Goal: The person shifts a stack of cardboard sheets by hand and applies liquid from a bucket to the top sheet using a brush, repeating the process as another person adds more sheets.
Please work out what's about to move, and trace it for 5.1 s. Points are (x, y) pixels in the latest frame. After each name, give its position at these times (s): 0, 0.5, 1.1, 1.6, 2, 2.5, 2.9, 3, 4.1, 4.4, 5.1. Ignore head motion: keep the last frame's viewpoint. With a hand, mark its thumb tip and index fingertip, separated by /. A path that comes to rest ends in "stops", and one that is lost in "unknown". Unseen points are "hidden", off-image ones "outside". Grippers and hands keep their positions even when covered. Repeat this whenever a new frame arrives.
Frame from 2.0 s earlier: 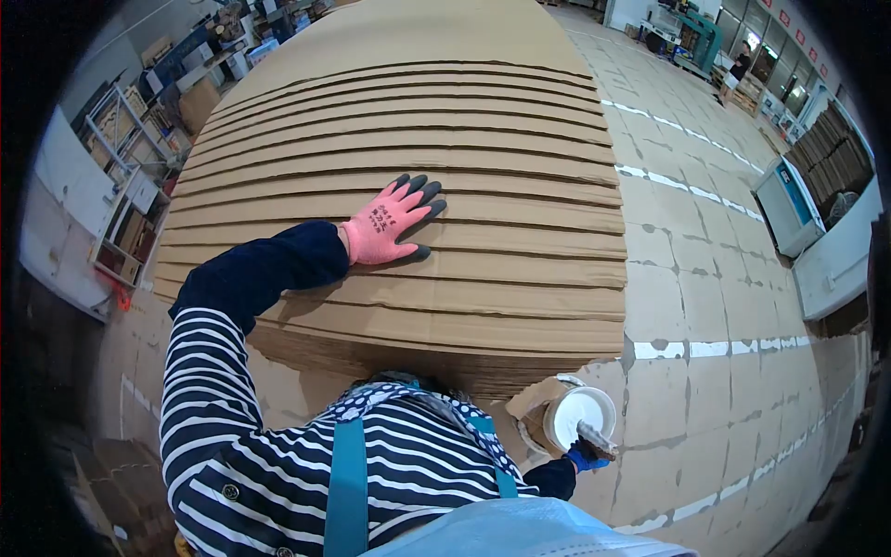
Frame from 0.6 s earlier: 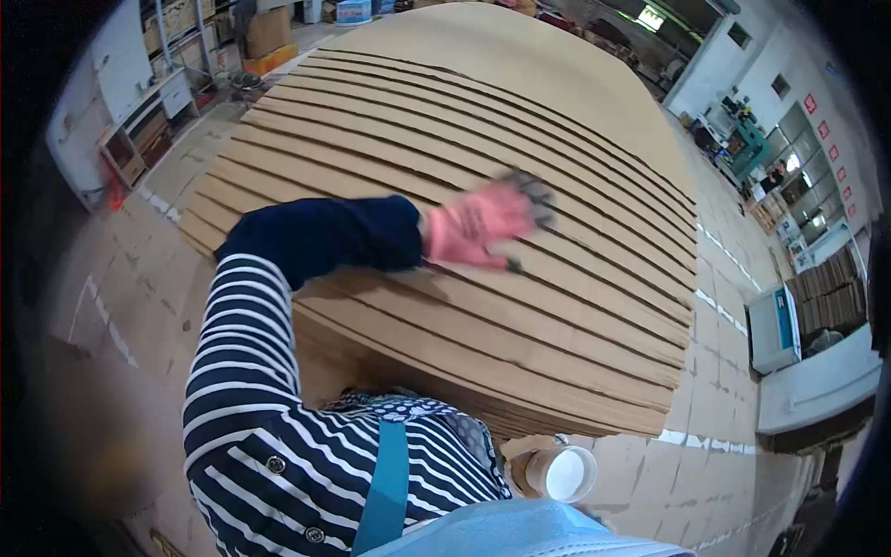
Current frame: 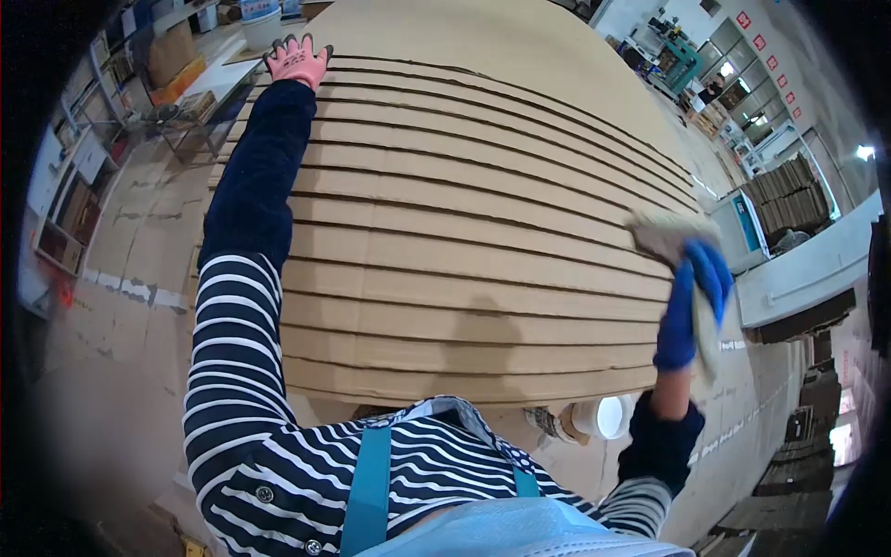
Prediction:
wide wooden glue brush: (685, 258) (502, 90) (471, 196) (460, 32) (444, 43) (447, 41) (439, 130) (440, 87) (499, 62) (495, 139) (456, 31)
right hand: (689, 266)/(696, 250) (500, 60)/(512, 73) (461, 154)/(476, 170) (456, 11)/(471, 22) (443, 24)/(457, 33) (448, 21)/(462, 30) (429, 96)/(437, 108) (432, 67)/(440, 79) (499, 46)/(504, 55) (483, 107)/(494, 118) (453, 12)/(463, 24)

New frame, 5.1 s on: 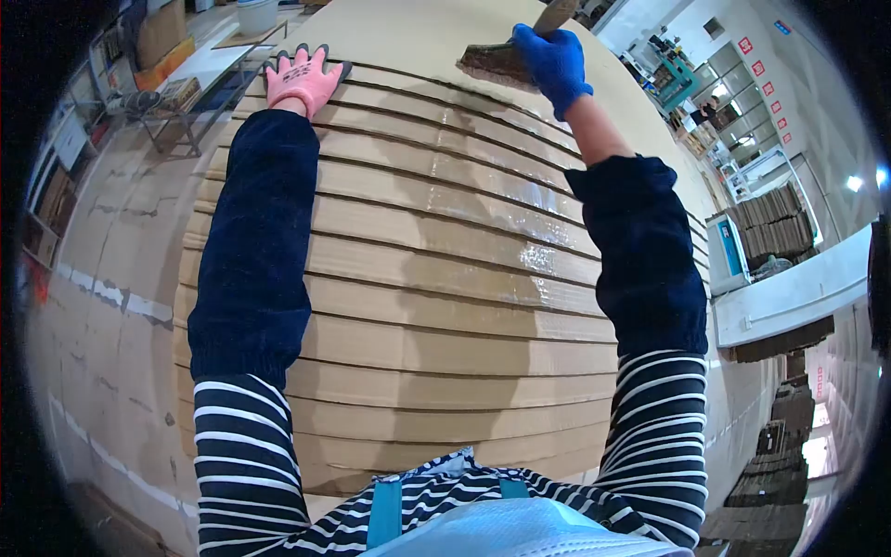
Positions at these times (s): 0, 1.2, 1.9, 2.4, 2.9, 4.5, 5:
wide wooden glue brush: (515, 56) (487, 189) (599, 110) (568, 172) (610, 122) hidden hidden
right hand: (519, 32)/(523, 47) (482, 167)/(491, 177) (608, 89)/(601, 95) (572, 141)/(569, 150) (622, 109)/(619, 120) unknown

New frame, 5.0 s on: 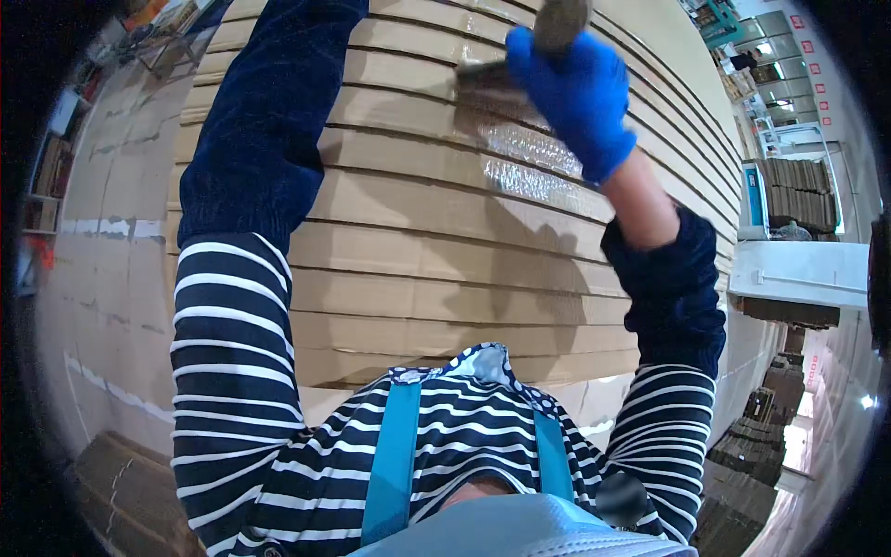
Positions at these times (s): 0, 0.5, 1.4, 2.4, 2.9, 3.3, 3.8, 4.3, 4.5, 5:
wide wooden glue brush: hidden outside (661, 429) (609, 366) (615, 387) (628, 378) (650, 388) (827, 334) (801, 121) (691, 96)

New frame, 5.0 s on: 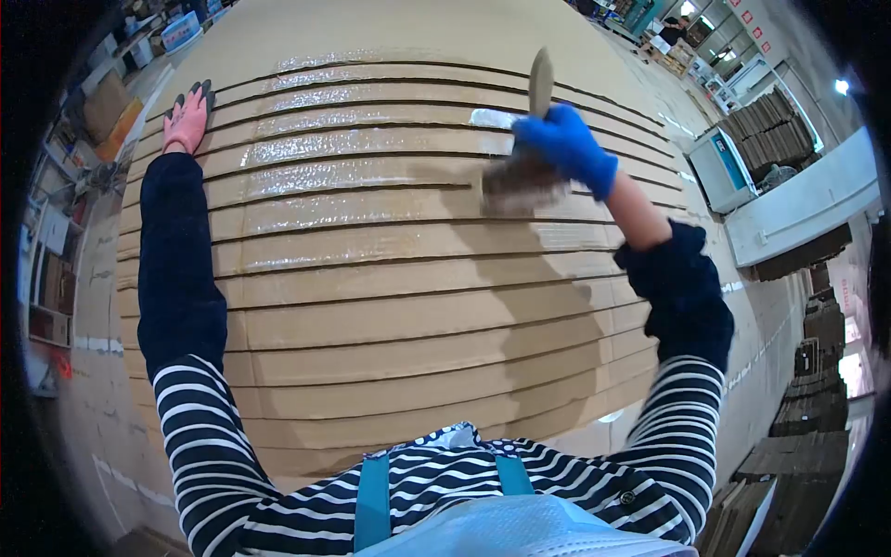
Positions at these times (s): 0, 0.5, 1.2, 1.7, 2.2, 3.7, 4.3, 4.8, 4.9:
wide wooden glue brush: (529, 162) (508, 36) (452, 37) (429, 46) (543, 41) (582, 48) (588, 49) (593, 136) (593, 114)
right hand: (522, 123)/(528, 132) (511, 12)/(518, 22) (450, 9)/(465, 20) (425, 22)/(437, 28) (545, 21)/(544, 30) (590, 33)/(589, 40) (606, 34)/(601, 40) (602, 98)/(594, 104) (602, 83)/(594, 87)

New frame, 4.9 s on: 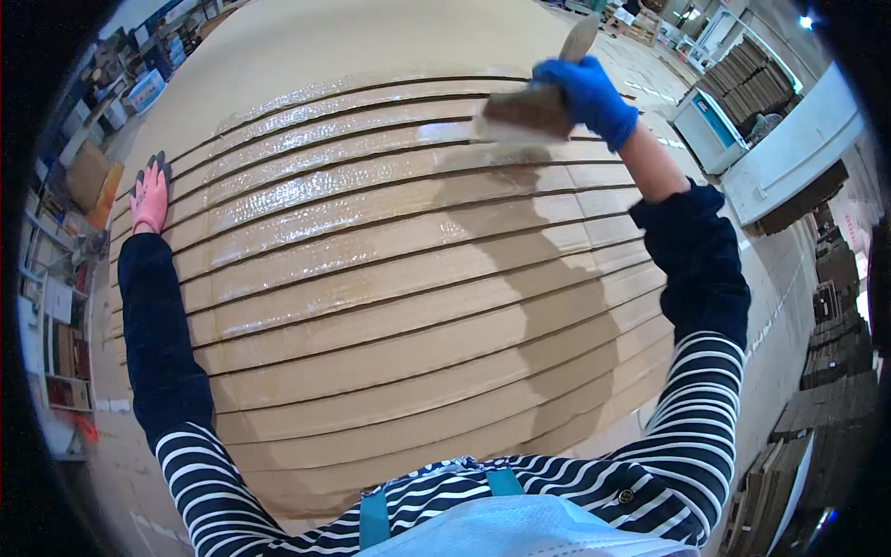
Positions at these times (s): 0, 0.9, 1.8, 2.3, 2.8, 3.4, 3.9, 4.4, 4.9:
wide wooden glue brush: (540, 102) (433, 90) (530, 59) (570, 199) (544, 138) (484, 174) (428, 157) (363, 137) (365, 152)
right hand: (542, 65)/(535, 71) (411, 48)/(421, 57) (542, 29)/(538, 36) (578, 160)/(571, 160) (555, 110)/(551, 111) (481, 135)/(483, 144) (428, 124)/(434, 132) (361, 113)/(369, 120) (369, 119)/(376, 125)

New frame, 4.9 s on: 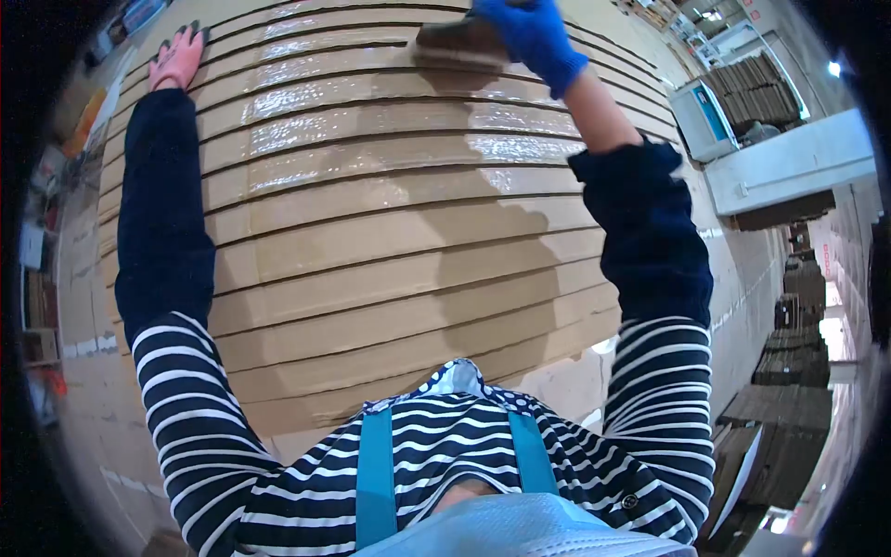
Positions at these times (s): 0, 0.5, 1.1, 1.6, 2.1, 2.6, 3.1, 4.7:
wide wooden glue brush: (469, 36) (584, 47) (632, 189) (625, 206) (601, 99) (631, 172) (622, 63) hidden
right hand: (485, 11)/(486, 18) (598, 24)/(593, 30) (647, 153)/(640, 157) (645, 173)/(636, 174) (622, 78)/(616, 82) (657, 169)/(650, 147) (640, 44)/(633, 44) (355, 22)/(372, 28)

